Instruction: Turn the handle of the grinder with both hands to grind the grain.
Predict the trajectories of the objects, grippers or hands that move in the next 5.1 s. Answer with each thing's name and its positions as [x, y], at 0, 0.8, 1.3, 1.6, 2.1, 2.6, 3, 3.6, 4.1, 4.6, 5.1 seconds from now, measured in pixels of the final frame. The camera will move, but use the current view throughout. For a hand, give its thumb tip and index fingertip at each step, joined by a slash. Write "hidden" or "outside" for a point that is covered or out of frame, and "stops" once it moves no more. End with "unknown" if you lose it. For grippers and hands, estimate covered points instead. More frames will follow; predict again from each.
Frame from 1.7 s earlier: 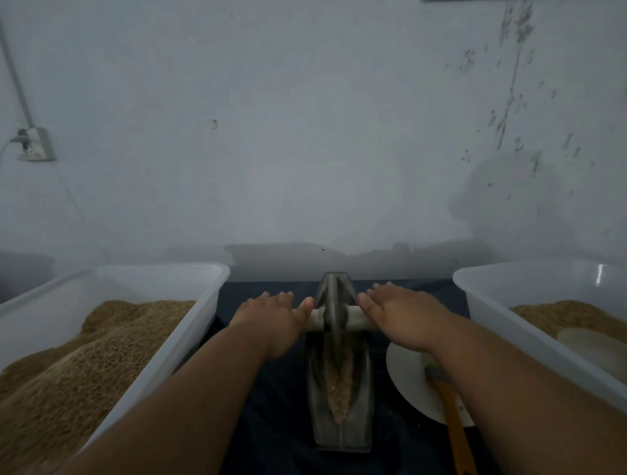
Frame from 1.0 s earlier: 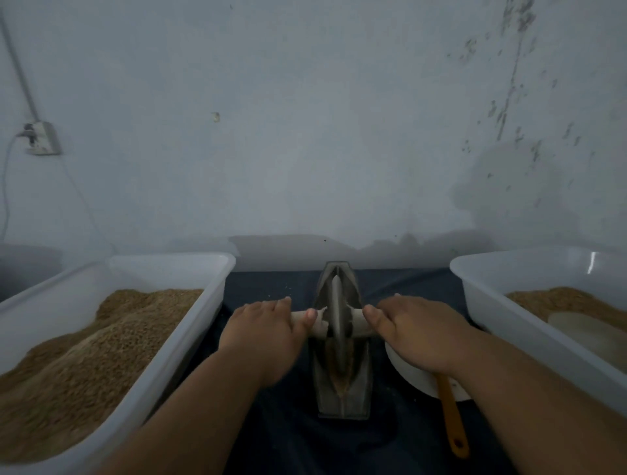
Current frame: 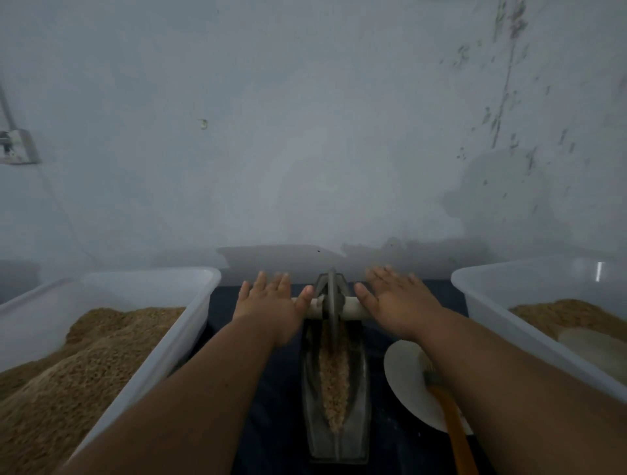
metal grinding wheel with pale axle handles: [333, 308] [336, 341] [332, 307] [338, 331] [338, 344] [333, 305] [338, 340] [331, 321] [332, 322] [340, 351] [331, 309]
left hand: [304, 294]/[289, 271] [307, 330]/[285, 318] [306, 289]/[290, 276] [304, 315]/[289, 302] [310, 330]/[287, 309] [306, 290]/[292, 270] [311, 326]/[284, 301] [303, 309]/[285, 297] [300, 319]/[298, 295] [309, 344]/[286, 307] [306, 292]/[289, 277]
right hand: [356, 287]/[366, 267] [368, 322]/[364, 323] [357, 282]/[366, 265] [361, 309]/[367, 315] [372, 325]/[365, 328] [358, 283]/[368, 262] [368, 323]/[374, 345] [357, 299]/[362, 289] [357, 302]/[363, 298] [382, 335]/[378, 356] [357, 286]/[364, 269]

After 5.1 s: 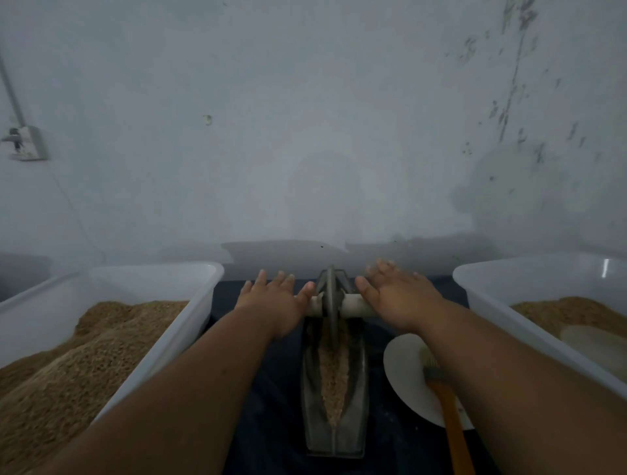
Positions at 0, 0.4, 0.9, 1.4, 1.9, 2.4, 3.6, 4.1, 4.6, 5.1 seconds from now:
metal grinding wheel with pale axle handles: [332, 305] [333, 338] [333, 328] [329, 309] [335, 350] [335, 309] [334, 318] [334, 320] [337, 348] [331, 304]
left hand: [308, 287]/[291, 272] [307, 330]/[284, 303] [308, 314]/[286, 298] [301, 301]/[293, 278] [294, 341]/[283, 311] [304, 297]/[296, 277] [300, 308]/[296, 294] [302, 316]/[297, 295] [303, 338]/[285, 314] [301, 289]/[291, 272]
right hand: [358, 282]/[366, 265] [370, 325]/[376, 340] [365, 312]/[365, 306] [356, 286]/[365, 268] [381, 343]/[379, 355] [362, 290]/[371, 269] [360, 299]/[367, 287] [357, 301]/[370, 313] [380, 342]/[386, 359] [359, 283]/[369, 263]

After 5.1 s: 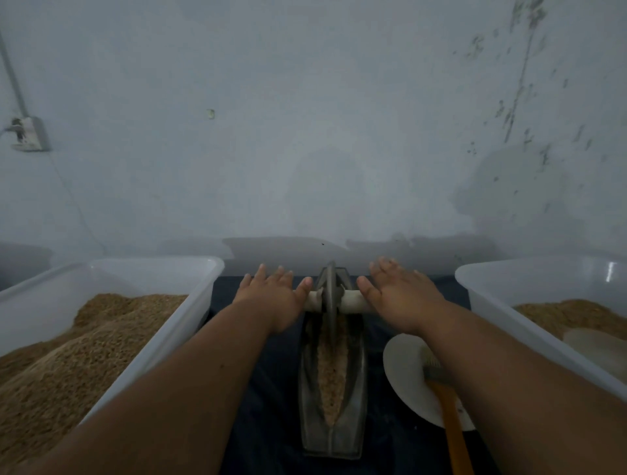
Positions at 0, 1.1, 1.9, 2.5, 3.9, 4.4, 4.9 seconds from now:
metal grinding wheel with pale axle handles: [331, 301] [331, 316] [330, 341] [333, 314] [337, 319] [329, 297] [328, 343]
left hand: [301, 285]/[291, 268] [301, 307]/[285, 292] [299, 335]/[281, 327] [305, 299]/[286, 281] [306, 304]/[288, 280] [302, 291]/[299, 268] [297, 337]/[278, 338]
right hand: [360, 280]/[370, 261] [358, 299]/[365, 300] [373, 335]/[384, 352] [360, 297]/[368, 292] [360, 306]/[372, 288] [354, 277]/[365, 258] [366, 332]/[376, 345]

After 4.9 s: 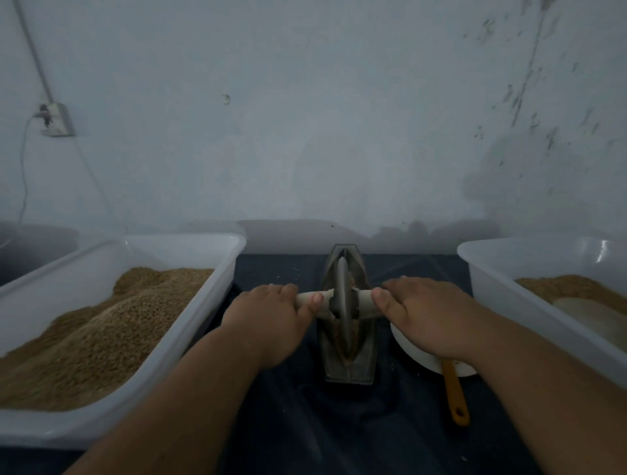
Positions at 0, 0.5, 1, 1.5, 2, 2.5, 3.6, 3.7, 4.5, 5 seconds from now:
metal grinding wheel with pale axle handles: [344, 303] [349, 291] [345, 277] [351, 308] [346, 281] [348, 290] [345, 276] [345, 282] [349, 282] [343, 282]
left hand: [318, 296]/[298, 301] [319, 282]/[317, 267] [318, 266]/[313, 251] [321, 299]/[303, 294] [313, 273]/[311, 251] [316, 281]/[313, 261] [319, 264]/[312, 244] [318, 276]/[316, 256] [324, 267]/[307, 250] [317, 271]/[305, 252]
right hand: [378, 289]/[384, 306] [372, 274]/[376, 269] [365, 256]/[373, 250] [391, 295]/[392, 321] [368, 260]/[373, 255] [371, 273]/[378, 265] [369, 256]/[380, 241] [370, 265]/[378, 252] [371, 263]/[379, 252] [365, 262]/[373, 251]

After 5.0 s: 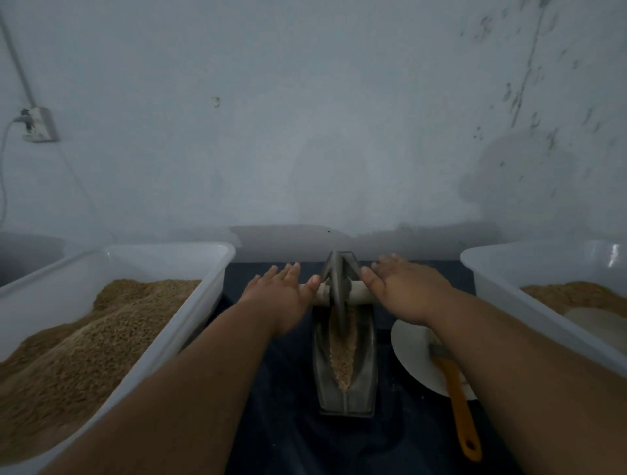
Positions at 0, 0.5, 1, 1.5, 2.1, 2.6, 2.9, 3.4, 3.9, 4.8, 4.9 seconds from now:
metal grinding wheel with pale axle handles: [339, 293] [348, 324] [343, 286] [344, 301] [344, 313] [344, 283] [340, 303] [339, 319] [343, 283] [340, 314] [345, 304]
left hand: [311, 282]/[298, 262] [308, 320]/[315, 286] [318, 269]/[316, 257] [321, 286]/[314, 290] [324, 304]/[311, 286] [325, 265]/[313, 251] [324, 284]/[306, 308] [320, 312]/[310, 303] [326, 264]/[309, 242] [325, 312]/[303, 286] [328, 297]/[305, 281]
right hand: [362, 272]/[371, 259] [386, 319]/[368, 290] [361, 264]/[369, 250] [360, 289]/[370, 308] [365, 299]/[370, 321] [361, 261]/[369, 247] [357, 282]/[371, 304] [366, 300]/[364, 308] [360, 262]/[372, 240] [360, 298]/[365, 310] [359, 284]/[363, 294]

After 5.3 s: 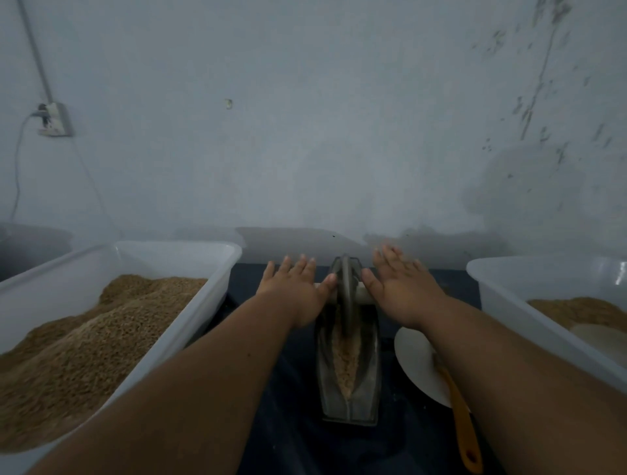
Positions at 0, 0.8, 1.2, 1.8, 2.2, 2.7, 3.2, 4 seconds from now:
metal grinding wheel with pale axle handles: [347, 292] [346, 314] [349, 284] [344, 325] [347, 309] [348, 301] [346, 329] [346, 301]
left hand: [331, 277]/[312, 256] [332, 307]/[310, 288] [335, 266]/[316, 240] [326, 321]/[312, 319] [332, 295]/[313, 285] [334, 284]/[313, 275] [302, 336]/[310, 293] [302, 308]/[302, 295]
right hand: [363, 271]/[374, 249] [362, 295]/[370, 316] [365, 267]/[379, 242] [371, 315]/[373, 321] [362, 291]/[367, 302] [362, 281]/[370, 296] [378, 324]/[372, 314] [376, 316]/[379, 306]

